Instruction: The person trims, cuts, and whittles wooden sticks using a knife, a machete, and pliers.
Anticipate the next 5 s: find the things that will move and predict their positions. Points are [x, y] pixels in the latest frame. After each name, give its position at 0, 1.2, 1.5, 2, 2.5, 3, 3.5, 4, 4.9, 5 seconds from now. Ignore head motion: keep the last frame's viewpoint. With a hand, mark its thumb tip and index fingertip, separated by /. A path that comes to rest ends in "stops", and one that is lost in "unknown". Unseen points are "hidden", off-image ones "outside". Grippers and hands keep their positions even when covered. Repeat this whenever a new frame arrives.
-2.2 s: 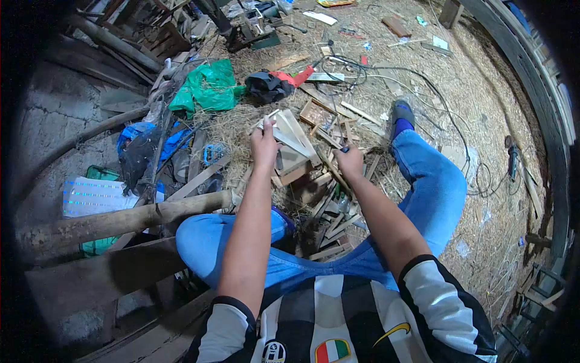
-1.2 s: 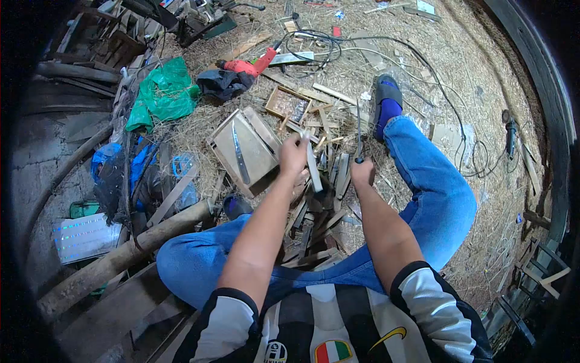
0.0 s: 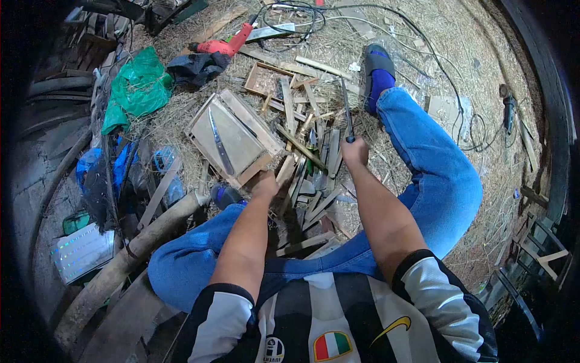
machete with black handle: [348, 118] [357, 114] [358, 119] [358, 124] [357, 132] stops
pale wooden stick: [295, 174] [296, 169] [295, 171] [296, 167] [297, 165] [324, 136] [267, 139] [233, 143] [230, 185] [228, 184]
left hand: [279, 184]/[272, 177] [291, 186]/[285, 186] [288, 191]/[282, 188] [296, 178]/[288, 176] [298, 174]/[290, 175] [305, 134]/[306, 138] [253, 104]/[249, 99] [191, 115]/[190, 114] [237, 191]/[231, 172] [237, 186]/[232, 169]
right hand: [345, 143]/[351, 144] [351, 142]/[360, 144] [352, 146]/[363, 145] [359, 150]/[367, 148] [336, 156]/[343, 155] [316, 146]/[315, 142] [273, 167]/[271, 163] [260, 171]/[263, 168] [235, 161]/[237, 172] [241, 155]/[239, 166]

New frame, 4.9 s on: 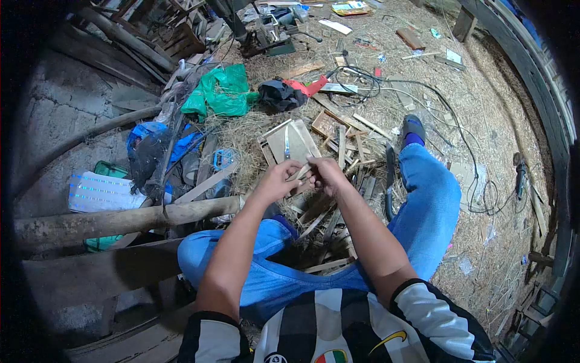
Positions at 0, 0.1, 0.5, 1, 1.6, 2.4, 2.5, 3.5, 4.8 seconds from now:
small knife: [287, 149] [287, 149] [287, 149] [287, 149] [287, 149] [289, 115] [285, 113] [295, 130] [295, 141]
pale wooden stick: [295, 177] [294, 176] [288, 182] [288, 184] [260, 168] [227, 147] [226, 140] [247, 139] [261, 154]
left hand: [300, 182]/[300, 167] [301, 178]/[300, 167] [303, 171]/[305, 167] [300, 174]/[303, 176] [267, 155]/[269, 159] [232, 139]/[236, 150] [230, 132]/[235, 146] [254, 131]/[250, 140] [268, 153]/[268, 161]
right hand: [308, 158]/[306, 167] [313, 156]/[309, 164] [322, 155]/[322, 152] [310, 160]/[312, 158] [285, 159]/[298, 154] [287, 121]/[290, 119] [290, 122]/[295, 124] [297, 130]/[302, 132] [308, 148]/[304, 145]

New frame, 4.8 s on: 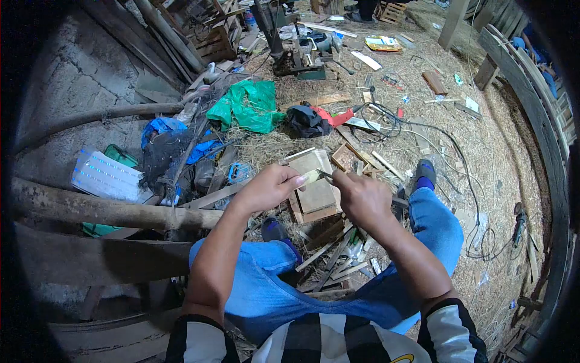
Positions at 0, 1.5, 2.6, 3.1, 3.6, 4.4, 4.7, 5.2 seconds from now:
small knife: [332, 177] [336, 183] [317, 176] [318, 188] stops
pale wooden stick: [295, 182] [302, 186] [296, 204] [299, 207] [336, 217] [338, 215] [332, 207] [332, 221]
left hand: [303, 183]/[300, 190] [308, 185]/[300, 193] [302, 182]/[305, 190] [304, 186]/[306, 194] [346, 199]/[347, 206] [346, 195]/[349, 203] [338, 187]/[342, 192] [342, 190]/[351, 196]
right hand: [343, 185]/[340, 182] [337, 189]/[338, 185] [314, 176]/[320, 179] [357, 170]/[359, 171] [353, 232]/[355, 231] [356, 225]/[361, 228] [376, 195]/[371, 198] [370, 197]/[356, 206]

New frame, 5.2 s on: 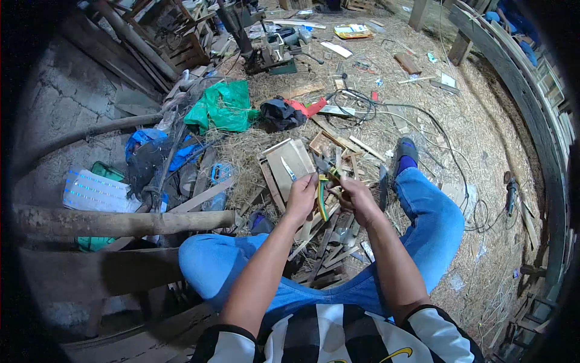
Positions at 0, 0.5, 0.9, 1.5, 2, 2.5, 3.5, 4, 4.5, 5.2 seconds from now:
machete with black handle: [383, 192] [383, 192] [383, 192] [383, 192] [383, 192] [383, 192] [383, 192] [383, 192] [383, 192] [385, 178]
pale wooden stick: [309, 204] [316, 203] [321, 204] [326, 198] [310, 174] [267, 143] [284, 143] [345, 199] [336, 216] [338, 209]
yellow-green handled pliers: [328, 176] [332, 177] [338, 176] [341, 174] [348, 181] [336, 155] [330, 151] hidden hidden hidden
left hand: [315, 173]/[325, 178] [324, 178]/[332, 179] [312, 176]/[327, 184] [326, 186]/[331, 203] [316, 170]/[307, 179] [266, 141]/[264, 155] [282, 141]/[286, 161] [351, 199]/[350, 205] [341, 218]/[337, 221] [343, 215]/[338, 217]
right hand: [343, 175]/[331, 187] [340, 181]/[343, 179] [325, 187]/[346, 185] [332, 180]/[343, 188] [346, 170]/[341, 188] [333, 157]/[336, 160] [327, 153]/[333, 156] [356, 201]/[365, 208] [367, 213]/[374, 208] [378, 199]/[385, 201]

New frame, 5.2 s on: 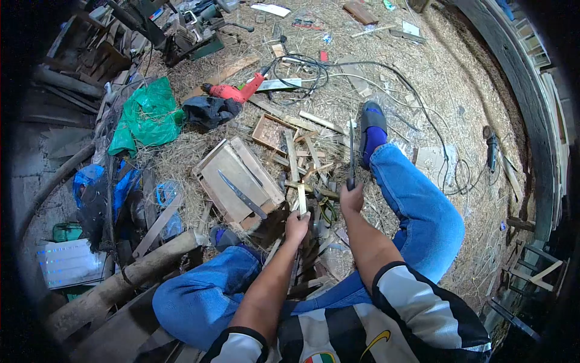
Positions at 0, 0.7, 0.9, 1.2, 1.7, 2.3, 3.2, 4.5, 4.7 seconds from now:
machete with black handle: [352, 163] [333, 137] [330, 133] stops
small knife: [242, 195] [242, 195] [242, 195] [242, 195] [234, 190] [273, 193] [161, 261] [116, 263] [119, 259]
pale wooden stick: [302, 207] [307, 194] [301, 192] [222, 160] [214, 149] [180, 139] [143, 284] [77, 229] [79, 222]
left hand: [308, 213]/[303, 215] [314, 202]/[303, 196] [310, 190]/[308, 190] [226, 158]/[228, 159] [213, 151]/[209, 150] [181, 145]/[181, 147] [153, 297]/[176, 290] [86, 242]/[99, 248] [89, 239]/[103, 246]
right hand: [346, 186]/[355, 186] [334, 161]/[345, 155] [313, 153]/[322, 146] [240, 146]/[244, 141] [236, 204]/[248, 194] [273, 198]/[274, 192] [175, 301]/[175, 277] [310, 160]/[316, 157] [292, 171]/[297, 164]

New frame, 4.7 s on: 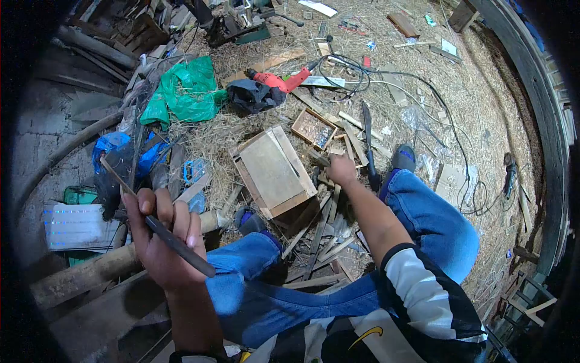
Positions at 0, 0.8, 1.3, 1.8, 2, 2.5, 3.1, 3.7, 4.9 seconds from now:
small knife: [159, 227] [158, 226] [133, 235] [116, 250] [125, 240] [145, 220] [108, 220] [97, 241] [145, 250]
pale wooden stick: [119, 179] [122, 174] [96, 196] [83, 217] [91, 201] [113, 172] [77, 198] [77, 224] [130, 240]
wooden strip with crosspieces: [346, 149] [342, 147] [338, 149] [341, 148] [340, 150] [338, 148] [230, 116] [205, 137] [199, 153]
left hand: [125, 200]/[147, 210] [127, 196]/[148, 204] [103, 212]/[120, 217] [89, 228]/[103, 236] [98, 216]/[114, 222] [117, 192]/[137, 201] [85, 206]/[100, 211] [82, 233]/[95, 238] [126, 258]/[164, 255]
right hand: [328, 167]/[333, 161] [345, 155]/[348, 153] [333, 155]/[339, 152] [337, 154]/[342, 152] [337, 155]/[344, 155] [338, 150]/[342, 151] [224, 130]/[237, 130] [199, 147]/[209, 140] [154, 278]/[165, 255]

